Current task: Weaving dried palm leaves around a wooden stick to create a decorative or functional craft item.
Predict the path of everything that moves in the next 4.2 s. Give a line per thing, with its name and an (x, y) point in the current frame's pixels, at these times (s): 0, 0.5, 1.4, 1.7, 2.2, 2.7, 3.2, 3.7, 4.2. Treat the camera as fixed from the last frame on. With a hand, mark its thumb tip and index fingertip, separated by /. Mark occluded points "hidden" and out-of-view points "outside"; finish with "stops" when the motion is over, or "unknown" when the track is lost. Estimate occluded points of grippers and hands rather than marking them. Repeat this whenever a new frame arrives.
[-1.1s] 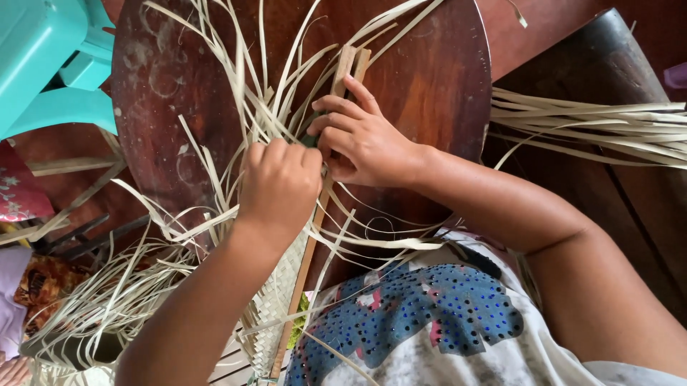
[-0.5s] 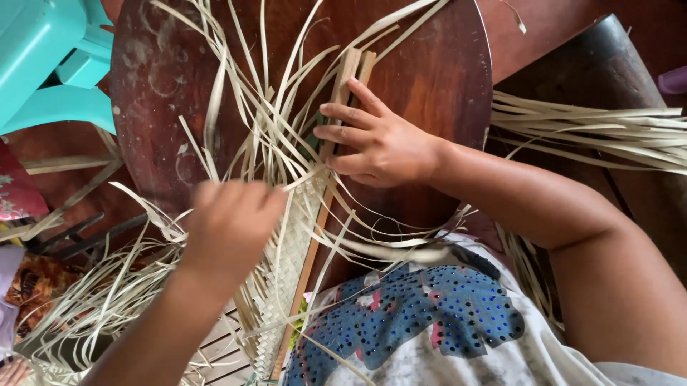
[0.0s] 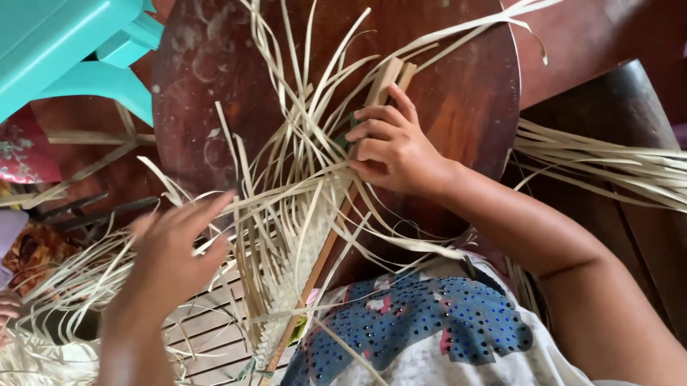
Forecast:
left hand: (223, 239)/(230, 193) (357, 170)/(315, 181) (344, 172)/(319, 182) (345, 171)/(327, 168) (347, 174)/(335, 170) (341, 179)/(335, 174) (347, 165)/(343, 161) (340, 164)/(334, 152) (340, 170)/(344, 168)
right hand: (346, 161)/(365, 162) (349, 163)/(355, 152) (351, 138)/(347, 122) (342, 154)/(359, 144) (337, 169)/(359, 144) (364, 193)/(361, 187) (364, 191)/(365, 189) (355, 147)/(366, 172) outside

